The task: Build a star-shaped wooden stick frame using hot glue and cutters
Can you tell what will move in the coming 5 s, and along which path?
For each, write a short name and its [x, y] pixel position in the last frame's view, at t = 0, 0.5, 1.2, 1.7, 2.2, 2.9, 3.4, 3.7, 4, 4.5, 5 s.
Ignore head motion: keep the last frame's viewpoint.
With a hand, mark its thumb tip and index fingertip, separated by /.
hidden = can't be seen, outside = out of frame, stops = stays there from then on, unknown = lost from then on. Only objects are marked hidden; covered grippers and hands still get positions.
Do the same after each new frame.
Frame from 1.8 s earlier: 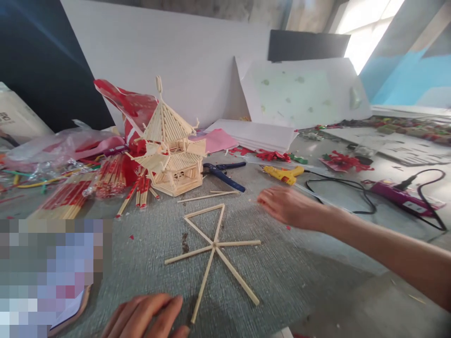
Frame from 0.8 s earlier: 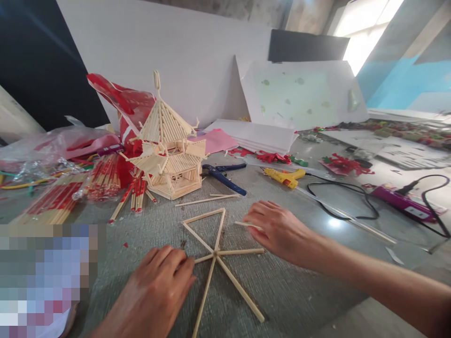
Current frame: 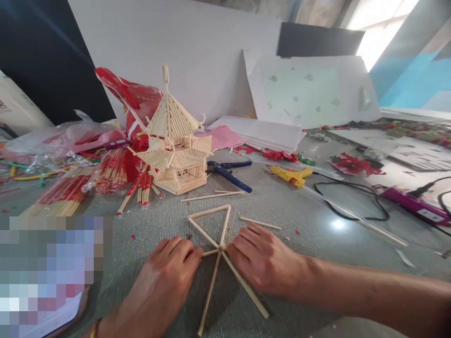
star-shaped wooden stick frame: [221, 249] [221, 248] [220, 249] [221, 249] [220, 248] [220, 248] [221, 248] [221, 248] [221, 248] [221, 250] [210, 249]
left hand: [186, 262]/[199, 263] [192, 259]/[210, 243] [197, 254]/[213, 244] [196, 255]/[212, 243] [197, 255]/[213, 243] [199, 254]/[212, 243] [204, 254]/[212, 240] [197, 258]/[201, 258] [197, 258]/[199, 266] [192, 256]/[193, 269] [179, 258]/[182, 268]
right hand: [231, 253]/[238, 259] [231, 250]/[239, 258] [233, 249]/[226, 253] [230, 249]/[231, 253] [234, 252]/[224, 254] [236, 250]/[228, 252] [241, 243]/[232, 245] [267, 246]/[258, 247] [282, 255]/[271, 251] [265, 253]/[256, 249] [248, 250]/[248, 254]

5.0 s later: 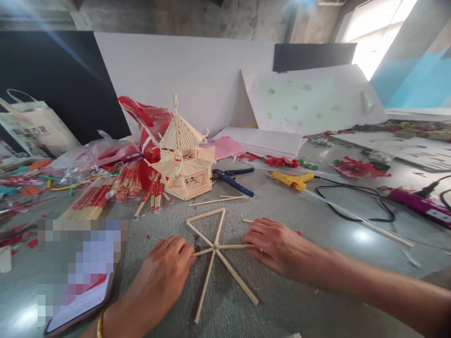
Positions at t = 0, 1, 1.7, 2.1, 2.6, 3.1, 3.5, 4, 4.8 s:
short wooden stick: [250, 222] [250, 222] [248, 226] [242, 227] [244, 232] [243, 232] [241, 231] [241, 230] [183, 217]
left hand: [188, 255]/[191, 265] [189, 209]/[193, 208] [195, 219]/[196, 220] [192, 232]/[195, 233] [192, 233]/[195, 233] [185, 227]/[186, 224] [179, 222]/[184, 220] [180, 227]/[188, 224] [201, 223]/[196, 228]
right hand: [250, 247]/[250, 252] [257, 209]/[256, 212] [246, 217]/[249, 223] [241, 223]/[246, 226] [242, 227]/[245, 231] [244, 226]/[246, 232] [244, 226]/[246, 232] [242, 225]/[244, 231] [188, 212]/[193, 222]

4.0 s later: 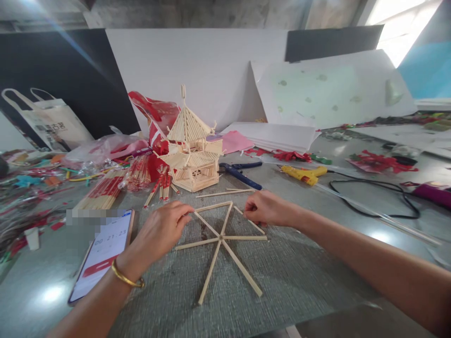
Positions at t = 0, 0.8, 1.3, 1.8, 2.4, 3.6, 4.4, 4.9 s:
short wooden stick: [249, 219] [195, 196] [182, 225] [185, 228] stops
left hand: [188, 215]/[196, 214] [209, 210]/[203, 216] [186, 224]/[182, 229] [187, 227]/[183, 232] [186, 227]/[182, 233] [185, 227]/[182, 234] [192, 220]/[193, 211] [196, 217]/[199, 212]
right hand: [250, 216]/[252, 223] [196, 201]/[200, 210] [231, 224]/[234, 233] [227, 228]/[232, 237] [211, 228]/[214, 232] [230, 201]/[221, 202] [236, 207]/[229, 209] [236, 211]/[230, 211]

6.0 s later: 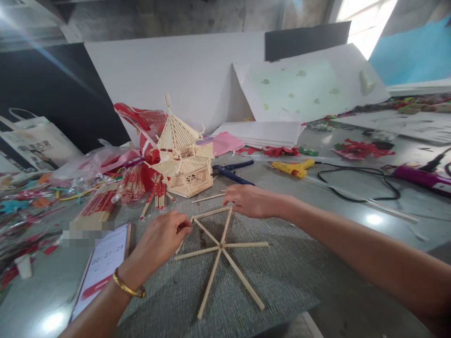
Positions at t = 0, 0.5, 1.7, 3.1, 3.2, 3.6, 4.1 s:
star-shaped wooden stick frame: [221, 246] [221, 246] [224, 245] [224, 223] [227, 223] [228, 229] [226, 232]
left hand: [188, 228]/[189, 232] [190, 230]/[193, 233] [205, 251]/[201, 258] [207, 230]/[195, 241] [209, 226]/[196, 238] [213, 232]/[206, 240] [205, 238]/[205, 244]
right hand: [233, 209]/[225, 210] [229, 210]/[225, 215] [239, 228]/[240, 228] [266, 214]/[254, 215] [266, 210]/[255, 212] [250, 215]/[245, 217] [246, 216]/[243, 221]

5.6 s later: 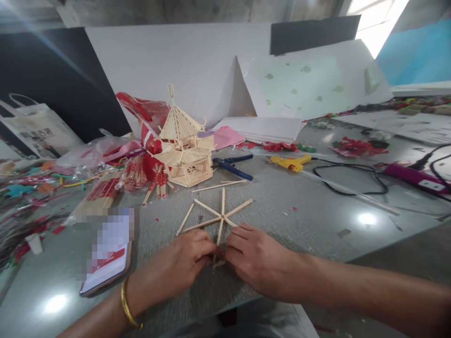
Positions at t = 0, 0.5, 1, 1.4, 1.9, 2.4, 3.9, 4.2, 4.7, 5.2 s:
left hand: [208, 256]/[216, 267] [210, 250]/[215, 267] [212, 250]/[218, 266] [217, 255]/[218, 265] [215, 255]/[222, 264] [213, 258]/[226, 265] [216, 250]/[224, 263] [216, 250]/[224, 262] [219, 254]/[223, 262] [218, 254]/[223, 262]
right hand: [228, 264]/[230, 263] [229, 262]/[232, 262] [233, 262]/[233, 263] [234, 261]/[236, 262] [237, 259]/[238, 260] [275, 234]/[266, 234] [246, 257]/[242, 262] [246, 258]/[243, 262] [246, 255]/[243, 262] [243, 255]/[243, 260]

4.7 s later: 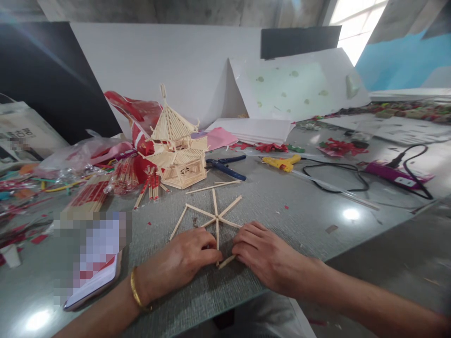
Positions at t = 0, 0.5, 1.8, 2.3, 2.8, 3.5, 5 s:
yellow hot glue gun: [281, 162] [281, 162] [280, 163] hidden hidden [252, 247] [245, 246]
left hand: [214, 256]/[218, 264] [213, 255]/[218, 264] [193, 241]/[211, 236] [197, 241]/[213, 236] [210, 249]/[222, 259] stops
right hand: [241, 256]/[238, 263] [238, 255]/[237, 261] [283, 167]/[279, 163] unknown

